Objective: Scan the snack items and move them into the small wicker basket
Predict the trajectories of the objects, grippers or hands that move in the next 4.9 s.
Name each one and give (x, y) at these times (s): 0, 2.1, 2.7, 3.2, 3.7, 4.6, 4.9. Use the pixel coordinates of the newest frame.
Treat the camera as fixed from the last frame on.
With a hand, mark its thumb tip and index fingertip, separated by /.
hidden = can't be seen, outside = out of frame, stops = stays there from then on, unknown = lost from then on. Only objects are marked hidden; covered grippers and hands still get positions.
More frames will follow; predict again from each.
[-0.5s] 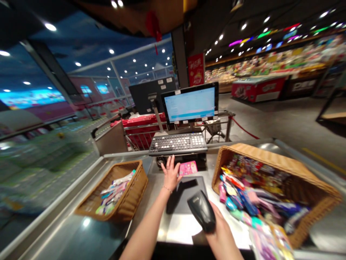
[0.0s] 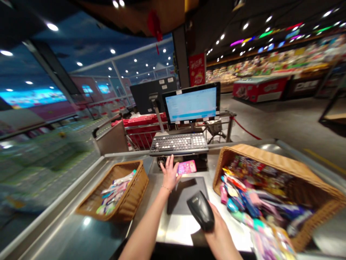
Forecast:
black handheld barcode scanner: (201, 210) (183, 207) (180, 216) (180, 217) (183, 219) (185, 221) (184, 222)
flat pink snack packet: (186, 168) (173, 163) (170, 164) (166, 164) stops
left hand: (180, 174)/(179, 164) (166, 171)/(165, 160) (164, 170)/(162, 161) (160, 172)/(158, 162) stops
right hand: (205, 219)/(198, 199) (190, 219)/(182, 200) (185, 227)/(178, 207) (185, 228)/(179, 207) (187, 228)/(181, 209) (189, 233)/(182, 211) (187, 235)/(181, 212)

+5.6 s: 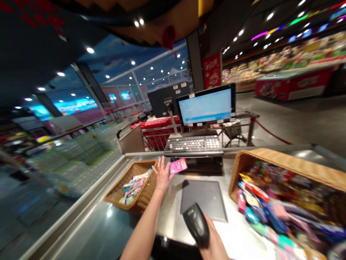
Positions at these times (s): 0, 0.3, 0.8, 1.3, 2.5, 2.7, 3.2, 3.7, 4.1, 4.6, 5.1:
black handheld barcode scanner: (196, 225) (195, 225) (195, 225) (195, 227) (194, 229) (193, 229) stops
flat pink snack packet: (178, 166) (178, 166) (176, 166) (175, 167) (171, 168) (170, 168) (168, 168) (167, 168) (166, 169) (163, 169) (161, 169)
left hand: (171, 173)/(170, 164) (171, 174)/(170, 164) (170, 173)/(169, 164) (170, 173)/(168, 164) (165, 174)/(164, 165) (164, 174)/(163, 165) (162, 175)/(161, 166) (161, 175)/(159, 166) (160, 176)/(158, 166) (157, 177)/(156, 167) (156, 177)/(154, 168)
right hand: (200, 237)/(193, 213) (199, 240)/(192, 213) (199, 239)/(192, 213) (197, 238)/(191, 214) (194, 240)/(189, 216) (194, 240)/(189, 216) (193, 239)/(188, 218) (191, 238)/(188, 218) (191, 239)/(188, 219) (191, 241)/(188, 220) (191, 242)/(188, 220)

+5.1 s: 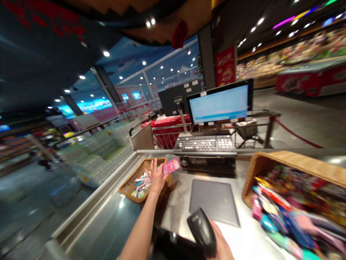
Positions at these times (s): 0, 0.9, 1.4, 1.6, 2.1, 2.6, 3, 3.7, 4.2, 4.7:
flat pink snack packet: (171, 167) (167, 168) (165, 168) (164, 168) (162, 169) (160, 169) (158, 168) hidden hidden hidden
left hand: (165, 174)/(163, 165) (162, 174)/(160, 166) (160, 175)/(158, 167) (159, 175)/(157, 167) (157, 176)/(155, 168) (156, 175)/(153, 168) (154, 175)/(151, 168) (155, 174)/(151, 167) (159, 175)/(155, 167) (165, 175)/(161, 167)

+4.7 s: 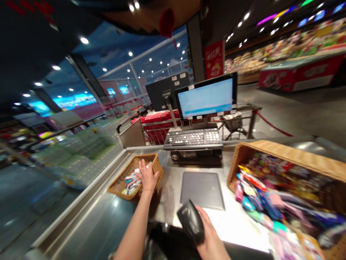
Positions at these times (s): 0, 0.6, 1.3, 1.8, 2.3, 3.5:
black handheld barcode scanner: (191, 221) (193, 221) (199, 217) (203, 214) hidden (219, 212)
left hand: (156, 171)/(152, 163) (167, 173)/(164, 165) (181, 173)/(178, 163) (192, 175)/(189, 164) (198, 176)/(195, 165) (213, 180)/(210, 168)
right hand: (192, 229)/(188, 209) (195, 229)/(190, 209) (200, 227)/(195, 205) (205, 225)/(200, 203) unknown

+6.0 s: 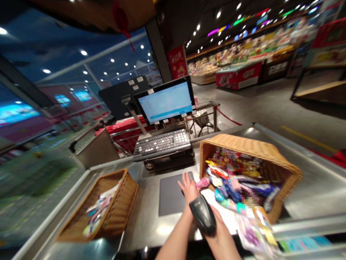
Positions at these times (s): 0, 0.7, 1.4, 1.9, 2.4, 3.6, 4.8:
black handheld barcode scanner: (203, 214) (194, 214) (186, 215) (184, 219) (184, 219) (178, 222) (172, 224)
pink candy tube: (203, 183) (181, 178) (168, 179) (164, 179) (163, 179) (156, 181) (153, 183)
left hand: (197, 186)/(195, 184) (173, 184)/(175, 179) (162, 186)/(164, 181) (158, 186)/(159, 181) (157, 186)/(158, 181) (152, 188)/(152, 183) (147, 192)/(147, 187)
right hand: (203, 221)/(200, 203) (194, 224)/(190, 204) (188, 227)/(183, 205) (185, 228)/(180, 208) (185, 232)/(180, 209) (178, 237)/(173, 214) (172, 239)/(168, 217)

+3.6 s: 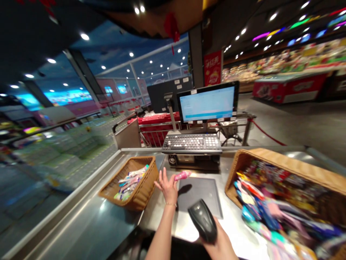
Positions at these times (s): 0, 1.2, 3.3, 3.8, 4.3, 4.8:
black handheld barcode scanner: (203, 220) (197, 219) (183, 202) (182, 211) (180, 214) (179, 216)
pink candy tube: (182, 176) (178, 176) (172, 170) (169, 170) (163, 170) (159, 171)
left hand: (174, 181)/(176, 176) (170, 182)/(171, 178) (164, 176)/(165, 172) (160, 178)/(161, 173) (155, 177)/(156, 173) (150, 178)/(152, 174)
right hand: (202, 234)/(198, 211) (197, 233)/(193, 212) (187, 214)/(182, 197) (184, 222)/(179, 202) (185, 226)/(177, 205) (184, 227)/(177, 206)

